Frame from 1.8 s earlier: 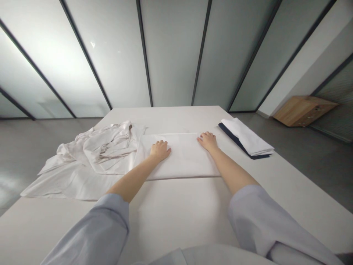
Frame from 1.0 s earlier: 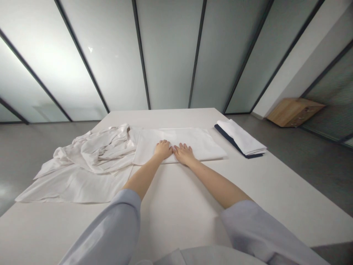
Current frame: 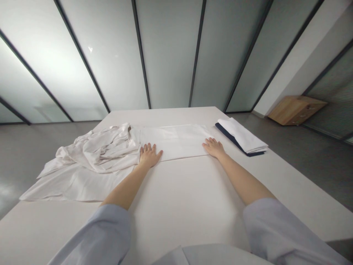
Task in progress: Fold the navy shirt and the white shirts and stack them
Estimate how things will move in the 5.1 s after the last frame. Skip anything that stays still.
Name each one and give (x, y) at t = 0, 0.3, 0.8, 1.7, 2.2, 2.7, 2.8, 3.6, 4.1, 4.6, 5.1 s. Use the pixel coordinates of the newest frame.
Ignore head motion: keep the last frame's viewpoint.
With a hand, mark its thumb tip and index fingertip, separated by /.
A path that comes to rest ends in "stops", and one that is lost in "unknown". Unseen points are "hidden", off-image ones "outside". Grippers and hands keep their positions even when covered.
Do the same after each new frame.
folded white shirt: (178, 141) (180, 143) (178, 144) (178, 144) (176, 155) (177, 155) (177, 155) (175, 159) (175, 159) (178, 159) (175, 112)
left hand: (161, 152)/(154, 145) (167, 157)/(158, 150) (172, 159)/(168, 150) (172, 152)/(170, 146) (156, 144)/(153, 143) (160, 150)/(157, 149) (161, 148)/(159, 146) (157, 152)/(158, 143) (157, 152)/(158, 146) (153, 141)/(151, 143) (153, 122)/(155, 116)
right hand: (203, 144)/(205, 140) (209, 142)/(212, 139) (182, 150)/(183, 143) (187, 144)/(194, 137) (188, 153)/(189, 142) (193, 145)/(195, 145) (193, 144)/(195, 144) (195, 151)/(189, 142) (195, 151)/(189, 146) (203, 134)/(202, 135) (201, 122)/(197, 115)

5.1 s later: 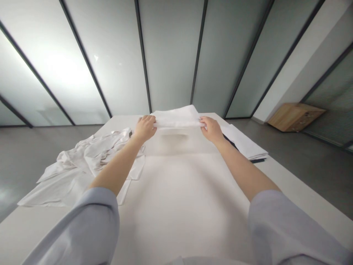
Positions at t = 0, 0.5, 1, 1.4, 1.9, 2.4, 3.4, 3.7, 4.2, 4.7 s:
folded white shirt: (176, 119) (174, 145) (174, 146) (176, 146) (178, 148) (177, 146) (177, 153) (176, 151) (179, 151) hidden
left hand: (155, 128)/(157, 122) (157, 158)/(162, 150) (156, 153)/(155, 149) (160, 153)/(156, 144) (157, 157)/(158, 148) (157, 150)/(155, 156) (165, 157)/(161, 149) (160, 155)/(154, 143) (156, 153)/(152, 143) (156, 153)/(151, 144)
right hand: (202, 128)/(198, 121) (197, 156)/(191, 149) (193, 160)/(191, 153) (195, 153)/(193, 152) (196, 155)/(194, 150) (199, 150)/(197, 153) (193, 151)/(189, 148) (193, 151)/(194, 153) (190, 145)/(192, 146) unknown

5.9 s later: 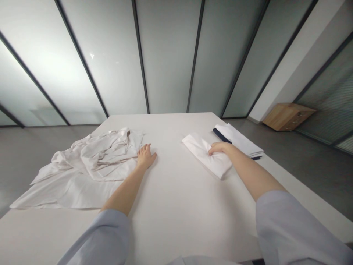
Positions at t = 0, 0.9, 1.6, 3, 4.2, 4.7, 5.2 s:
folded white shirt: (206, 155) (202, 152) hidden hidden (239, 137) stops
left hand: (154, 154)/(150, 144) (154, 153)/(150, 145) (154, 153)/(151, 146) (155, 153)/(151, 145) (156, 154)/(154, 152) stops

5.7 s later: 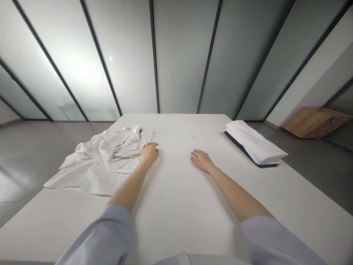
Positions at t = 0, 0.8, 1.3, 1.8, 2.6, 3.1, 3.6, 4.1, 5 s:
white button-up shirt: (124, 149) (152, 151) (173, 153) (172, 156) (189, 158) (181, 154) (183, 155) (182, 150) (185, 159)
right hand: (191, 158)/(190, 154) (192, 158)/(190, 154) (212, 147)/(211, 143) (191, 155)/(189, 154) (201, 150)/(198, 151) (206, 150)/(203, 150) (202, 151)/(202, 152) (203, 154)/(204, 151) (196, 154)/(197, 152)

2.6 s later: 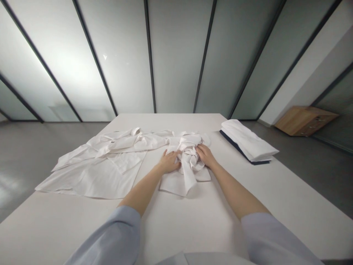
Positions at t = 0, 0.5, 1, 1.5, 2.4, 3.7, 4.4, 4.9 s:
white button-up shirt: (186, 158) (177, 153) (179, 154) (179, 149) (181, 158) (188, 167) (181, 173) (184, 174)
left hand: (180, 163)/(180, 152) (160, 150)/(160, 147) (174, 155)/(171, 148) (171, 156)/(169, 151) (172, 156)/(168, 156) (176, 155)/(177, 153) (164, 164)/(159, 153) (166, 152)/(165, 147)
right hand: (197, 149)/(194, 150) (201, 150)/(199, 149) (198, 150)/(198, 151) (199, 154)/(200, 150) (193, 153)/(193, 151) (214, 130)/(211, 131) (195, 155)/(193, 150) (197, 156)/(198, 155)

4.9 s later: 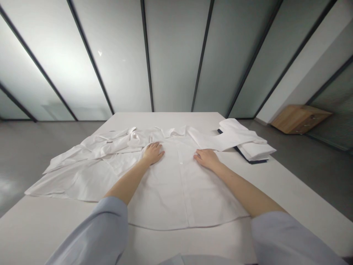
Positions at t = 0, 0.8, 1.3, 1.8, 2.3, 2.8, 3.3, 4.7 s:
white button-up shirt: (181, 174) (180, 177) (182, 183) (180, 182) (181, 182) (180, 179) (180, 178) (179, 176)
left hand: (163, 152)/(162, 146) (171, 161)/(163, 149) (166, 150)/(164, 142) unknown
right hand: (195, 155)/(196, 155) (185, 154)/(188, 147) (187, 151)/(189, 147) (185, 134)/(183, 138) (182, 133)/(181, 128) (186, 144)/(184, 145) (190, 148)/(192, 144) (190, 151)/(190, 147)

